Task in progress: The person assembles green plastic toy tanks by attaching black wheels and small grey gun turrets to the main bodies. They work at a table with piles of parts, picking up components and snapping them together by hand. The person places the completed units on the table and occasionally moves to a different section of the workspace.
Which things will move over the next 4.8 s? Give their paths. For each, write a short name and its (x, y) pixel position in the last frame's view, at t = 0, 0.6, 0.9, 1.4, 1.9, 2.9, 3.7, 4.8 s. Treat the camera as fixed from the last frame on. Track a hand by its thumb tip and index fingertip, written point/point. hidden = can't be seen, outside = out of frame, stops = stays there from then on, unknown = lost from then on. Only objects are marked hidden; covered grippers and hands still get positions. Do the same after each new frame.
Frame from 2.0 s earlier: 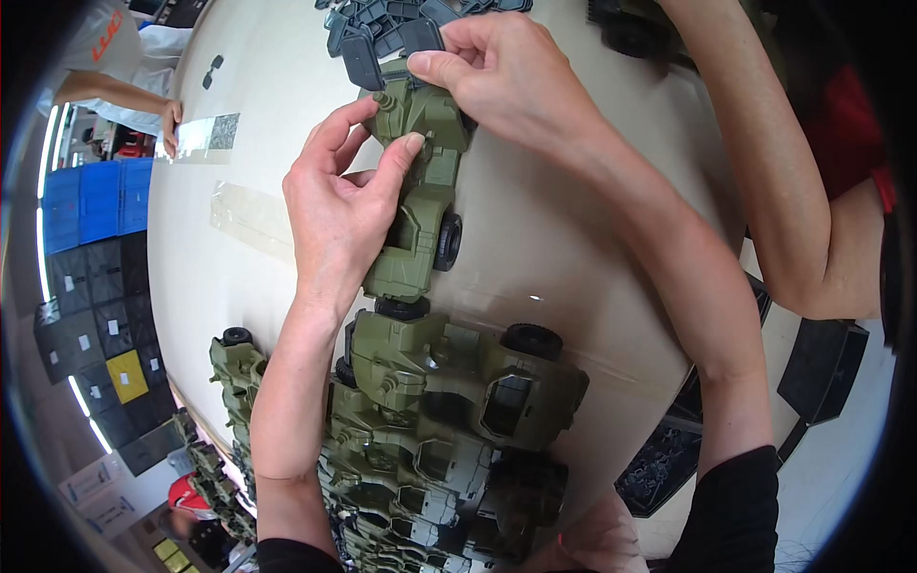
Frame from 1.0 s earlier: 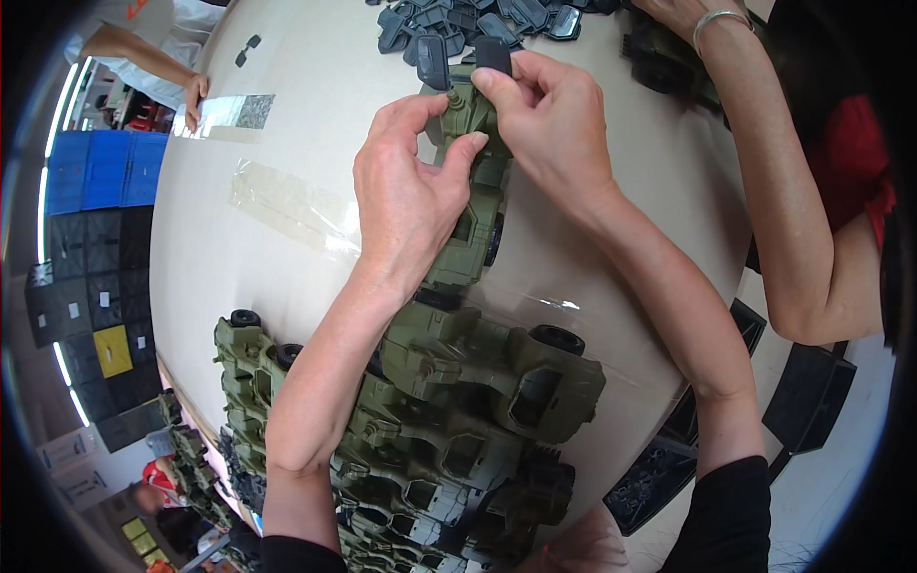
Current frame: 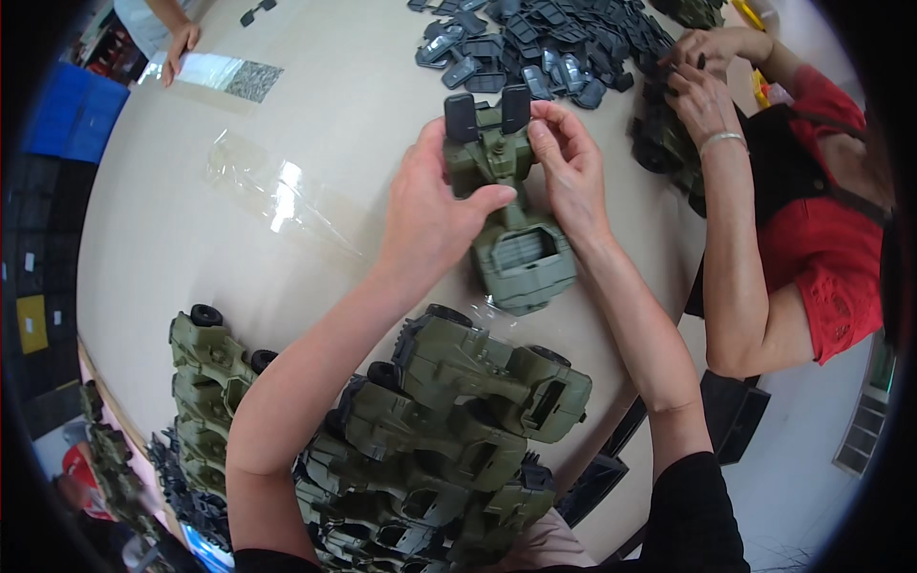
green toy tank body: (507, 209) (505, 210) (509, 218) (508, 222) (507, 219) (519, 248) (515, 250) (521, 231)
dark grey twin-hatch piece: (487, 113) (489, 112) (485, 125) (484, 127) (481, 127) (493, 152) (477, 147) (511, 176)
left hand: (505, 194)/(465, 132) (460, 147)/(450, 134) (461, 157)/(451, 154) (452, 154)/(451, 148) (454, 159)/(451, 141) (460, 129)/(473, 135) (482, 138)/(479, 148) (479, 186)/(488, 162)
right hand: (532, 127)/(526, 111) (518, 122)/(510, 114) (507, 133)/(503, 128) (504, 138)/(502, 135) (527, 125)/(507, 121) (521, 128)/(503, 134) (504, 134)/(483, 163) (538, 177)/(521, 146)

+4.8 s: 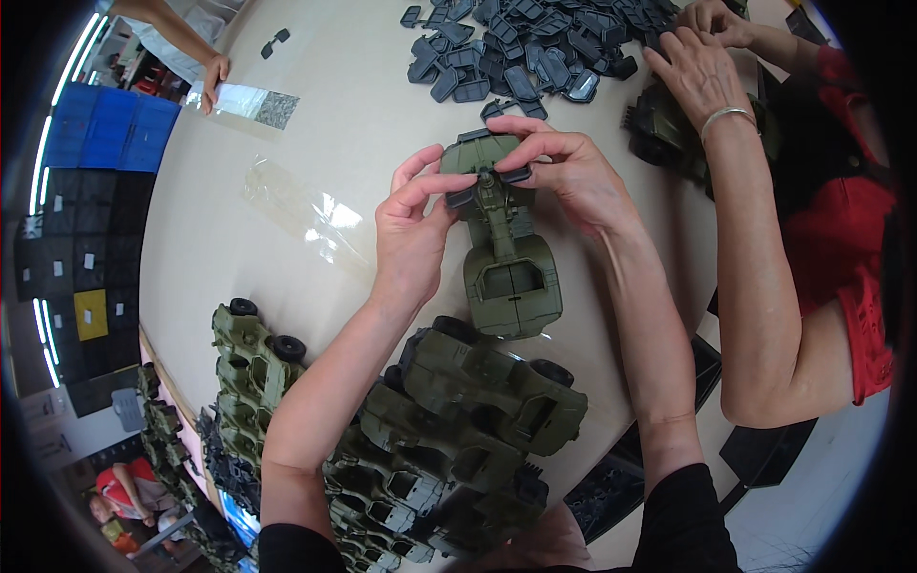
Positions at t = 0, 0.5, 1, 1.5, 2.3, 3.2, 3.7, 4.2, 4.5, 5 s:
dark grey twin-hatch piece: (487, 183) (484, 151) (487, 134) (477, 137) (485, 130) (471, 134) (443, 105) (466, 119) (474, 130) (493, 109)
left hand: (459, 195)/(464, 171) (459, 182)/(447, 134) (531, 214)/(459, 135) (517, 196)/(465, 138) (454, 142)/(457, 143) (453, 131)/(463, 130) (421, 96)/(435, 99) (442, 109)/(468, 91) (423, 104)/(458, 114) (468, 120)/(463, 103)
right hand: (516, 182)/(493, 153) (505, 160)/(506, 149) (501, 143)/(518, 158) (497, 138)/(495, 137) (589, 209)/(563, 176) (511, 136)/(510, 130) (489, 184)/(492, 151) (468, 166)/(477, 106) (502, 136)/(504, 126) (514, 127)/(511, 119)

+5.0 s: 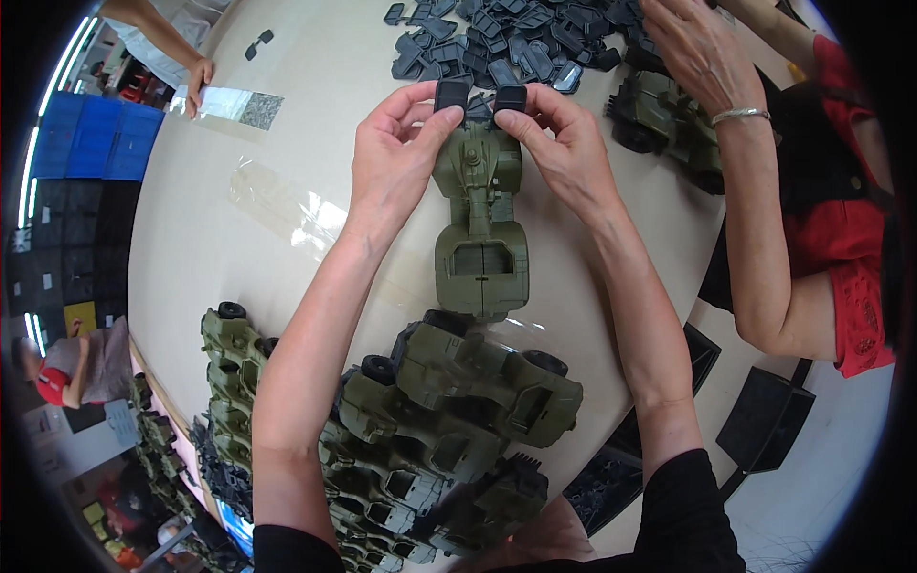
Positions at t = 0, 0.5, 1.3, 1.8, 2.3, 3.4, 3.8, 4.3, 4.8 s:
green toy tank body: (480, 218) (486, 229) (478, 232) (478, 236) (485, 234) (487, 239) (486, 241) (490, 239) (501, 234)
dark grey twin-hatch piece: (480, 100) (477, 130) (478, 129) (480, 136) (477, 138) (475, 147) (477, 149) (482, 140) (480, 134)
left hand: (455, 111)/(450, 95) (449, 141)/(450, 133) (457, 139)/(463, 127) (461, 148)/(465, 127) (448, 154)/(460, 142) (455, 149)/(454, 144) (460, 155)/(456, 153) (467, 142)/(467, 143) (465, 128)/(464, 137)
right hand: (502, 118)/(499, 110) (504, 133)/(504, 127) (513, 129)/(504, 127) (517, 132)/(514, 133) (504, 134)/(500, 135) (502, 150)/(501, 137) (510, 154)/(511, 144) (510, 146)/(515, 139) (507, 124)/(523, 112)

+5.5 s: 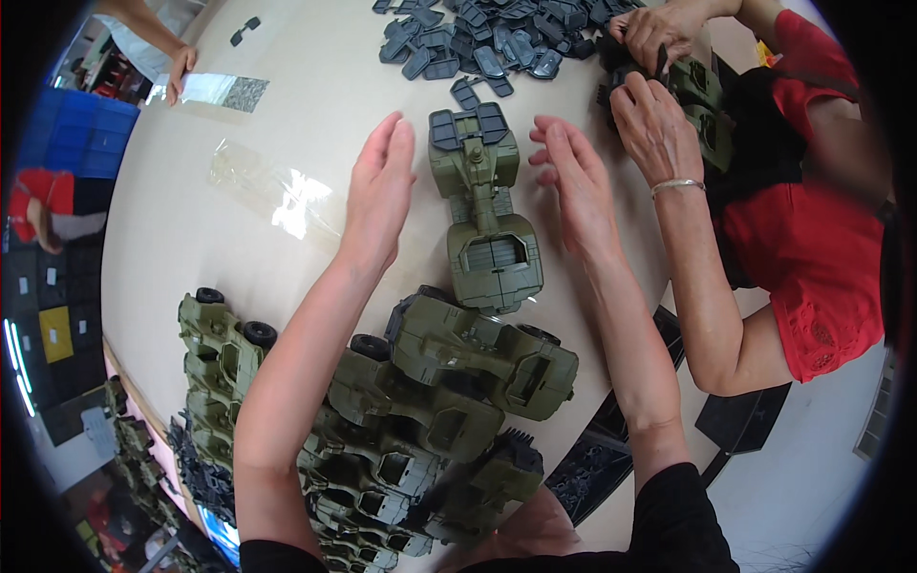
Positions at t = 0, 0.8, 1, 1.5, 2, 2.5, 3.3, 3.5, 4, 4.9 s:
small grey gun turret: hidden hidden hidden hidden outside (462, 54) (465, 206) (493, 216) (535, 201) (506, 185)
left hand: (405, 121)/(405, 117) (401, 201)/(405, 188) (395, 136)/(399, 132) outside outside (393, 28)/(410, 30) (462, 135)/(473, 133) (497, 154)/(513, 151) (513, 166)/(514, 143) (490, 198)/(495, 169)
right hand: (552, 127)/(535, 123) (582, 243)/(573, 240) (579, 249)/(572, 245) (575, 266)/(571, 260) (577, 269)/(573, 263) (577, 252)/(573, 249) (576, 244)/(571, 236) (567, 233)/(558, 213) (566, 228)/(547, 215) (524, 225)/(522, 208)

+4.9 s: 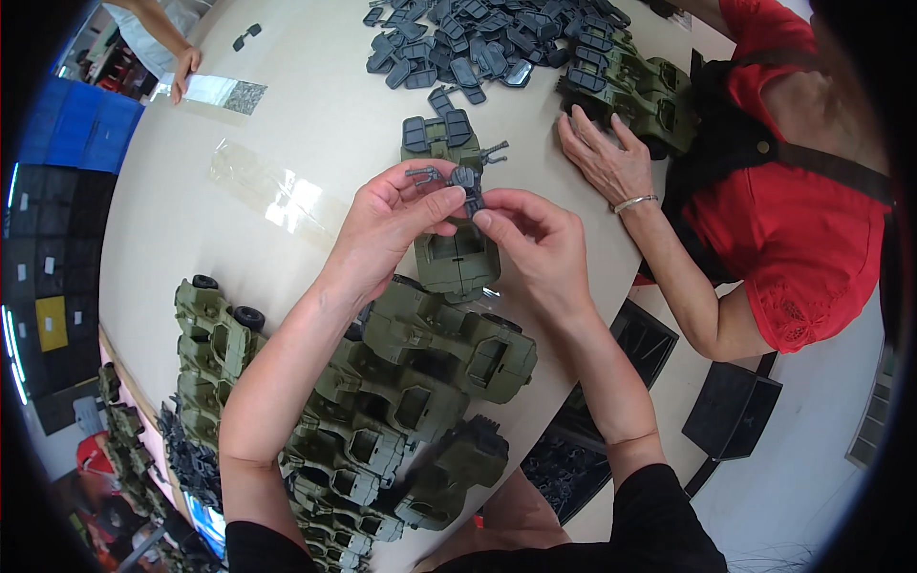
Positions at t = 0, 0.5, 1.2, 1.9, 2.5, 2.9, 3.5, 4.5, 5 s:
small grey gun turret: (464, 182) (460, 192) (437, 150) (421, 142) (411, 146) (406, 162) (389, 155) (405, 169) (434, 141)
left hand: (448, 193)/(456, 168) (440, 201)/(462, 161) (414, 138)/(407, 139) (406, 128)/(417, 123) (390, 137)/(411, 122) (386, 149)/(406, 136) (375, 144)/(397, 130) (405, 159)/(409, 145) (434, 150)/(424, 122)
right hand: (480, 217)/(479, 203) (499, 221)/(496, 201) (452, 170)/(449, 172) (467, 146)/(458, 145) (492, 154)/(489, 156) (489, 155)/(488, 157) unknown

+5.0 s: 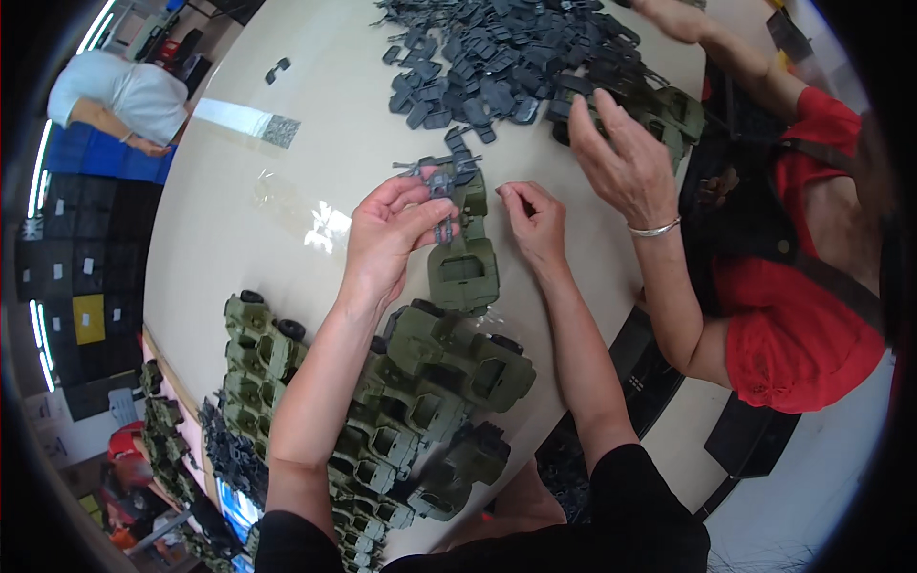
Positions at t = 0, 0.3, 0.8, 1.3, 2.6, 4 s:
left hand: (439, 201)/(432, 172) (439, 210)/(432, 184) (434, 203)/(427, 180) (439, 206)/(434, 184) (435, 189)/(433, 187) (451, 195)/(452, 214)

